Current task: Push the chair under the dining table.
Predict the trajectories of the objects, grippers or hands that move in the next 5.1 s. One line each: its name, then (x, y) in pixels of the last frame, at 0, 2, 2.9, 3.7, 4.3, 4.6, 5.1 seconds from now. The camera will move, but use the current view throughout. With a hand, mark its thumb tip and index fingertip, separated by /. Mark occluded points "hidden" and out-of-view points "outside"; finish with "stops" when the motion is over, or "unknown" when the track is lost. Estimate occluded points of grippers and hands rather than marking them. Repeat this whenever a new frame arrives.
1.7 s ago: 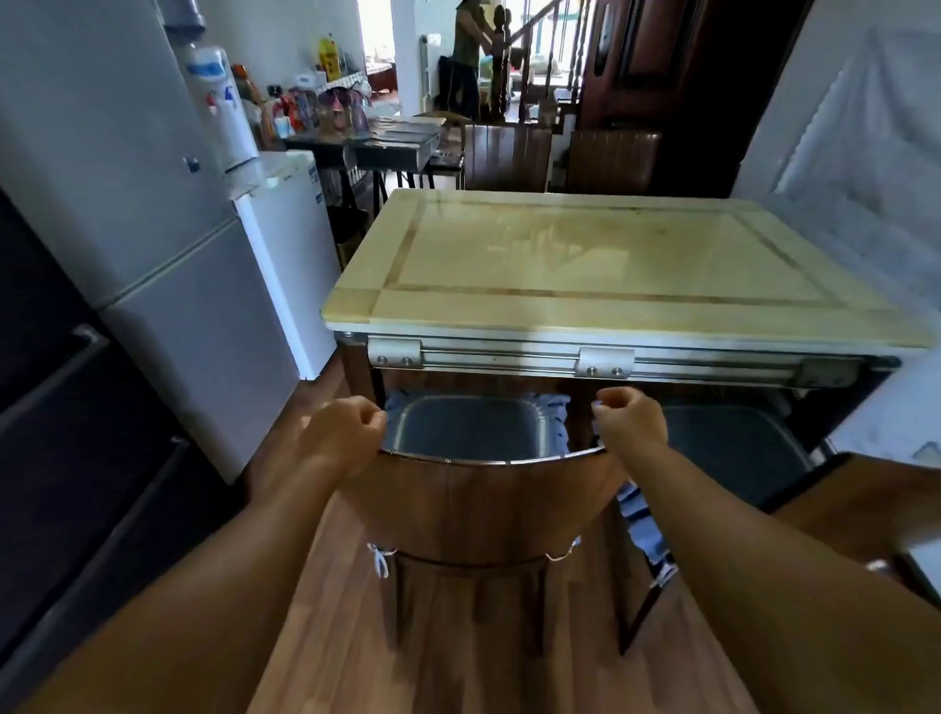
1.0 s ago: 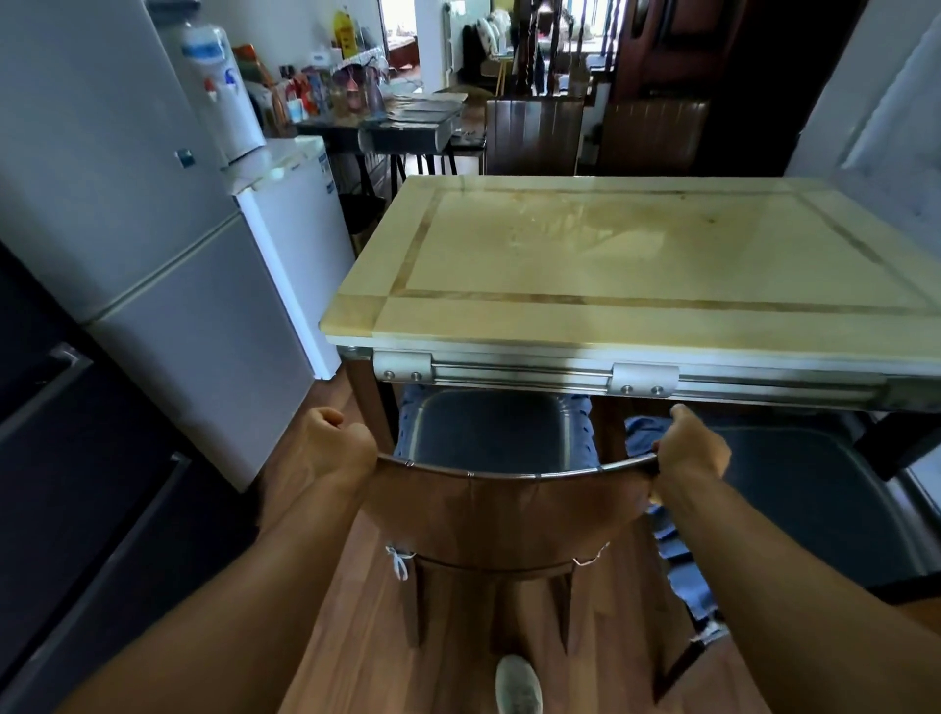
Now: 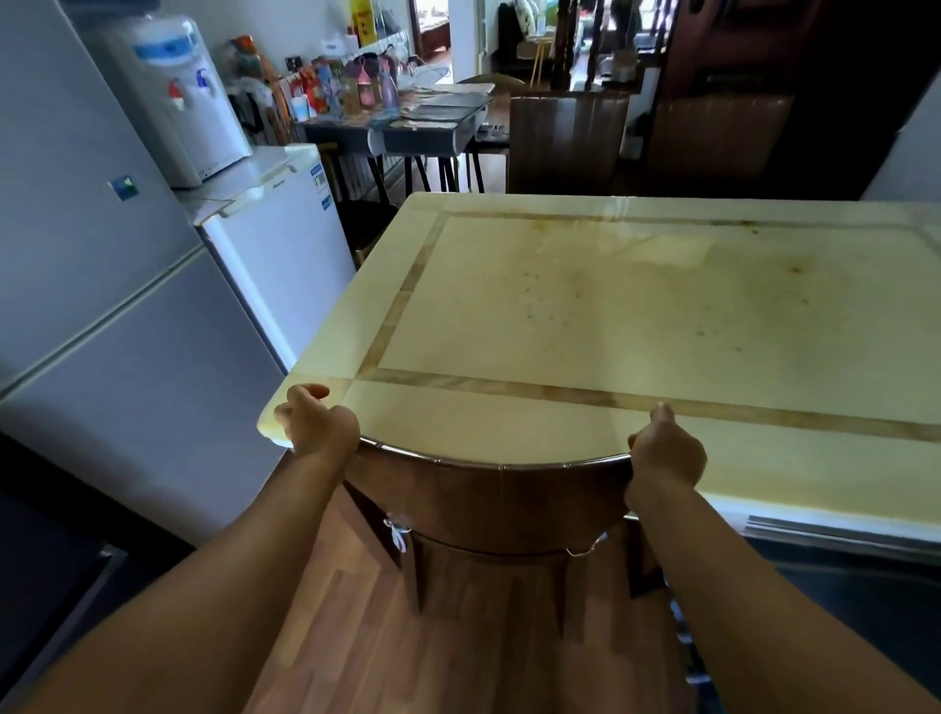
wooden chair with blue cushion: (493, 509) (514, 510) stops
wooden chair with blue cushion: (845, 618) hidden outside outside outside stops
left hand: (330, 415)/(322, 395) outside (905, 477)/outside outside outside outside outside
right hand: (661, 409)/(635, 424) outside outside outside outside outside outside

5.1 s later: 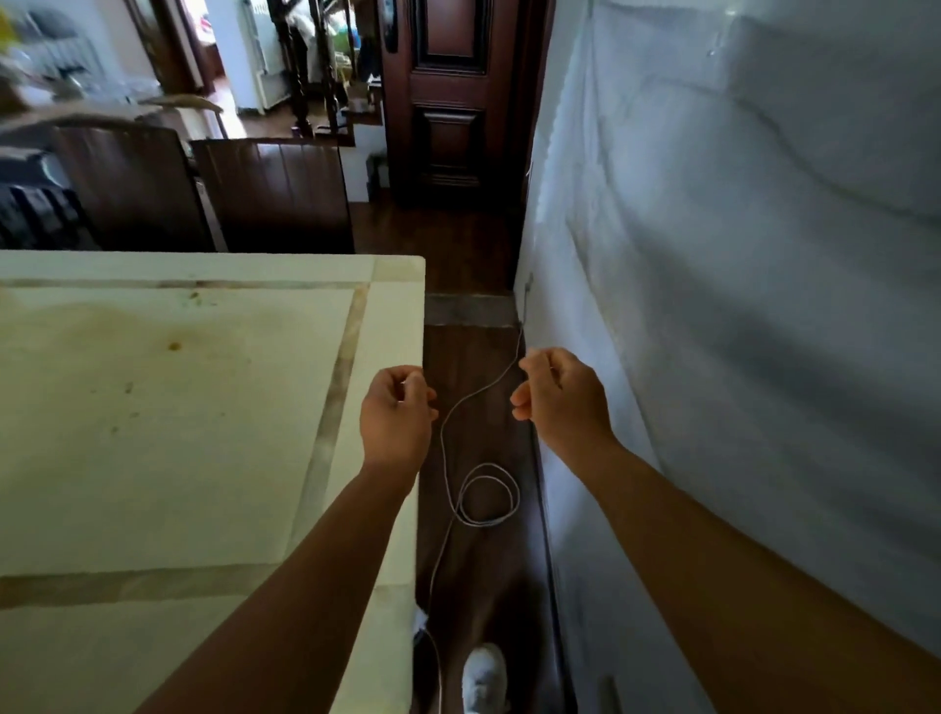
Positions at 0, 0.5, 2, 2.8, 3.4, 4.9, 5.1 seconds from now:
wooden chair with blue cushion: (276, 196) (276, 196) (276, 196) (276, 196) (299, 197) (285, 207) (278, 215)
left hand: (412, 372)/(421, 372) (375, 274)/(376, 276) (330, 128)/(322, 131) (293, 137)/(281, 145) (299, 135)/(301, 144) (336, 152)/(325, 159) (336, 159)/(322, 167)
right hand: (533, 350)/(518, 374) (445, 248)/(437, 264) (351, 104)/(344, 109) (249, 122)/(247, 126) (257, 149)/(260, 157) (190, 168)/(185, 164) (181, 176)/(175, 176)

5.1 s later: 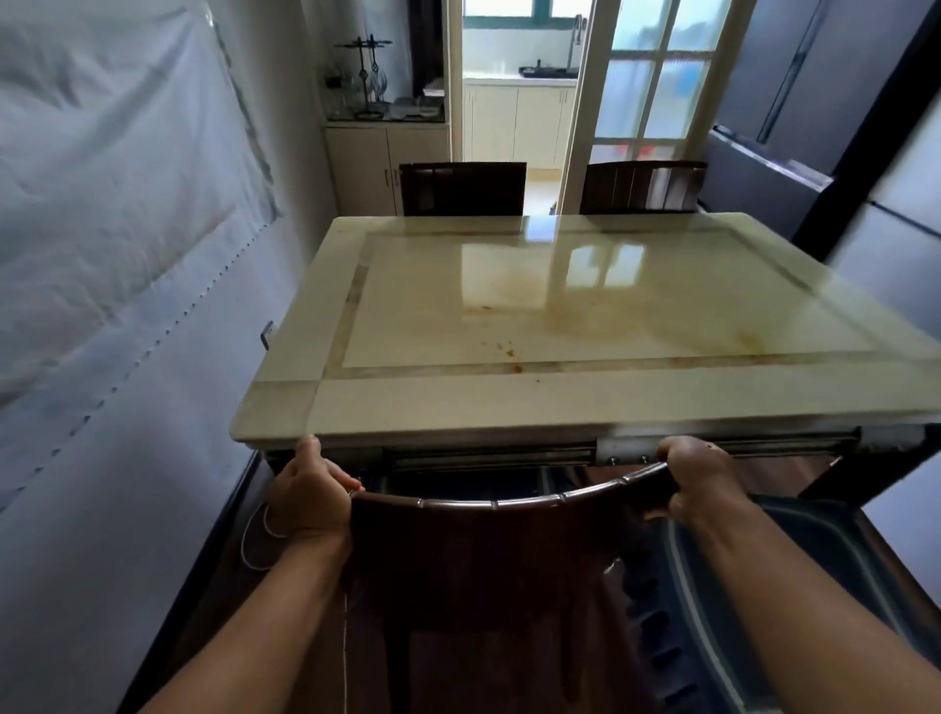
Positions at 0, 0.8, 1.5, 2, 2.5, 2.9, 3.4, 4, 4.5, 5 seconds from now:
wooden chair with blue cushion: (500, 559) (475, 492) (481, 485) stops
wooden chair with blue cushion: (823, 589) (823, 589) (823, 589) (823, 589) (823, 589) (831, 688) (865, 694) (833, 567) (822, 479) (852, 461)
left hand: (307, 437)/(353, 482) (321, 371)/(354, 407) (565, 438)/(563, 439) outside outside outside outside (851, 499)/(864, 474) (780, 401)/(795, 379) (779, 397)/(787, 379)
right hand: (654, 454)/(656, 443) (602, 393)/(602, 387) (683, 404)/(671, 414) outside outside outside outside outside outside outside

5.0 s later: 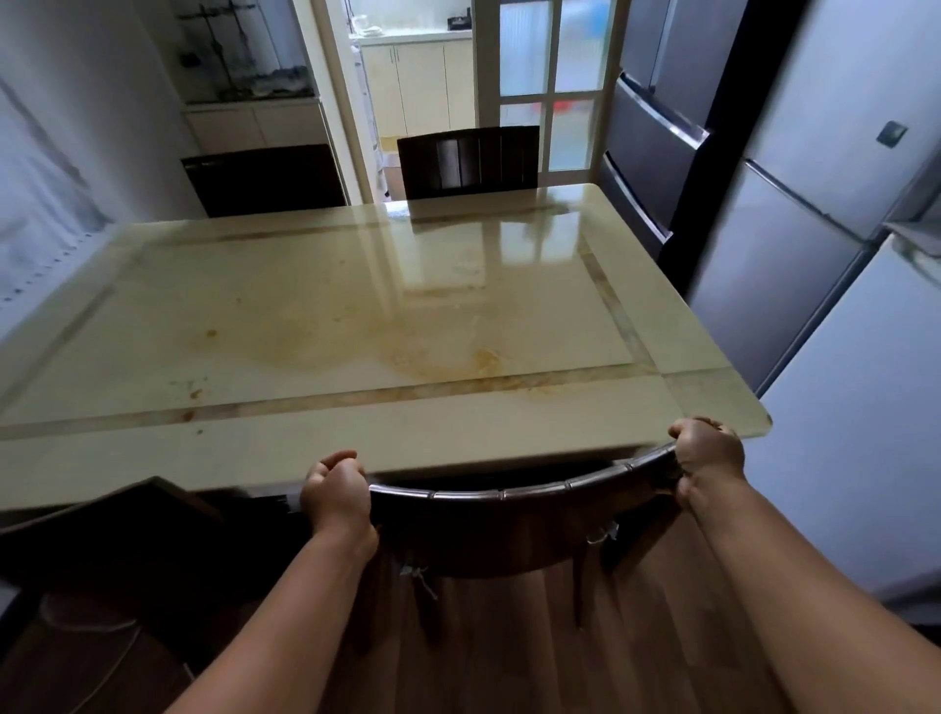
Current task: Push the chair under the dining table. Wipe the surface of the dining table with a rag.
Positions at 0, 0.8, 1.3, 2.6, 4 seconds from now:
wooden chair with blue cushion: (507, 530) (602, 497) stops
left hand: (355, 473)/(357, 452) outside unknown
right hand: (671, 423)/(679, 417) outside unknown

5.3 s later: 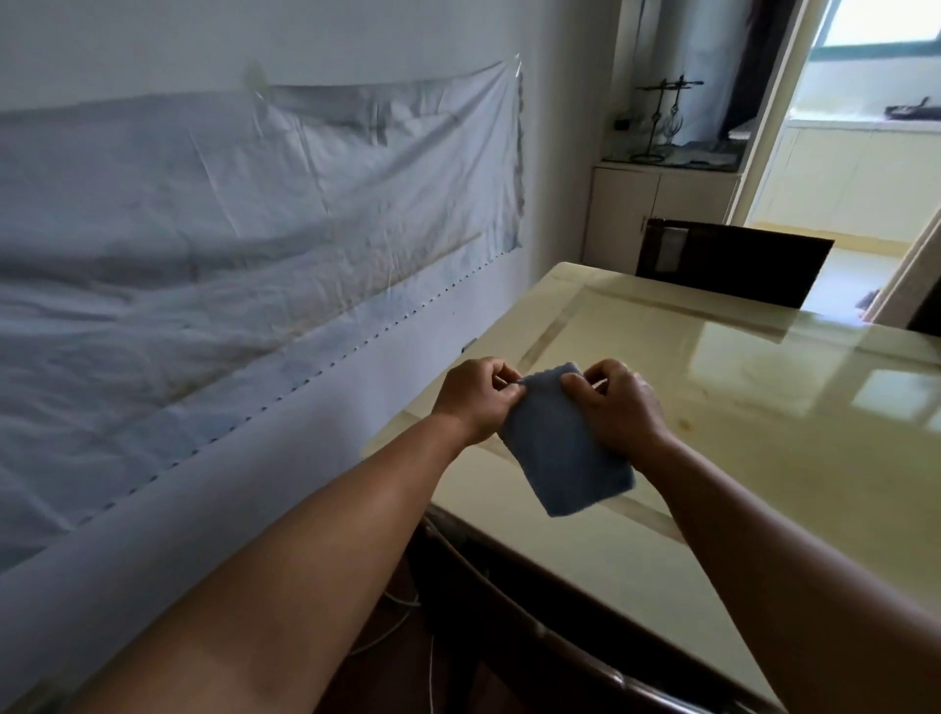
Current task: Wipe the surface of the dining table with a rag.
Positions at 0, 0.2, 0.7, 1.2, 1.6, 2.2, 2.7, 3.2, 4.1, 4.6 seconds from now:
blue-grey rag: (563, 442) (467, 420) (436, 401) (480, 356) (509, 327) (509, 391) (560, 429) (757, 530) (587, 376) (598, 386)
left hand: (522, 386)/(516, 386) (448, 379)/(444, 379) (414, 423)/(438, 413) (465, 370)/(483, 365) (494, 344)/(507, 337) (488, 362)/(511, 357) (534, 389)/(554, 389) (606, 385)/(621, 378) (574, 349)/(589, 357) (543, 336)/(552, 339)
right hand: (563, 370)/(576, 384) (485, 370)/(497, 385) (420, 434)/(436, 405) (467, 377)/(480, 356) (498, 343)/(513, 328) (511, 401)/(541, 397) (568, 437)/(601, 435) (754, 517)/(818, 551) (587, 392)/(615, 380) (601, 393)/(635, 392)

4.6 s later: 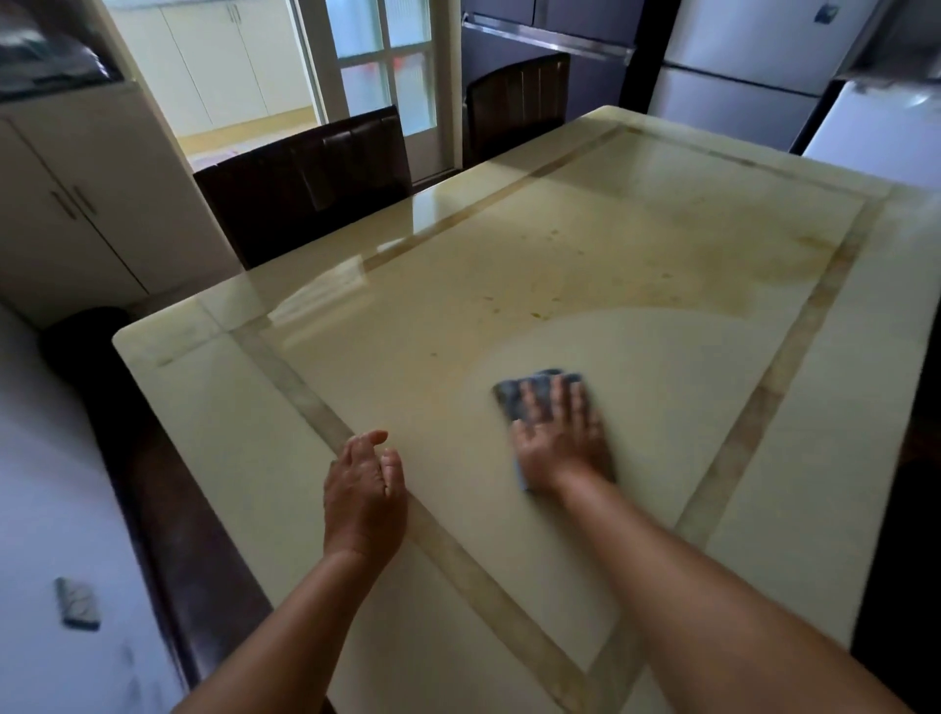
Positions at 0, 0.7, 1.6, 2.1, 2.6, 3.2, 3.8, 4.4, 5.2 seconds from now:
blue-grey rag: (544, 412) (377, 473) (401, 313) (291, 339) (213, 359) (390, 364) (493, 301) (509, 253) (521, 242)
left hand: (385, 449)/(387, 435) (261, 475)/(264, 459) (216, 418)/(175, 405) (202, 414)/(177, 399) (197, 413)/(173, 401) (281, 366)/(265, 351) (360, 285)/(356, 279) (377, 269)/(371, 262) (374, 273)/(374, 256)
right hand: (517, 415)/(532, 374) (351, 485)/(351, 434) (372, 317)/(388, 288) (279, 340)/(274, 311) (187, 370)/(180, 340) (362, 374)/(376, 333) (468, 297)/(493, 274) (485, 247)/(507, 234) (509, 236)/(523, 222)

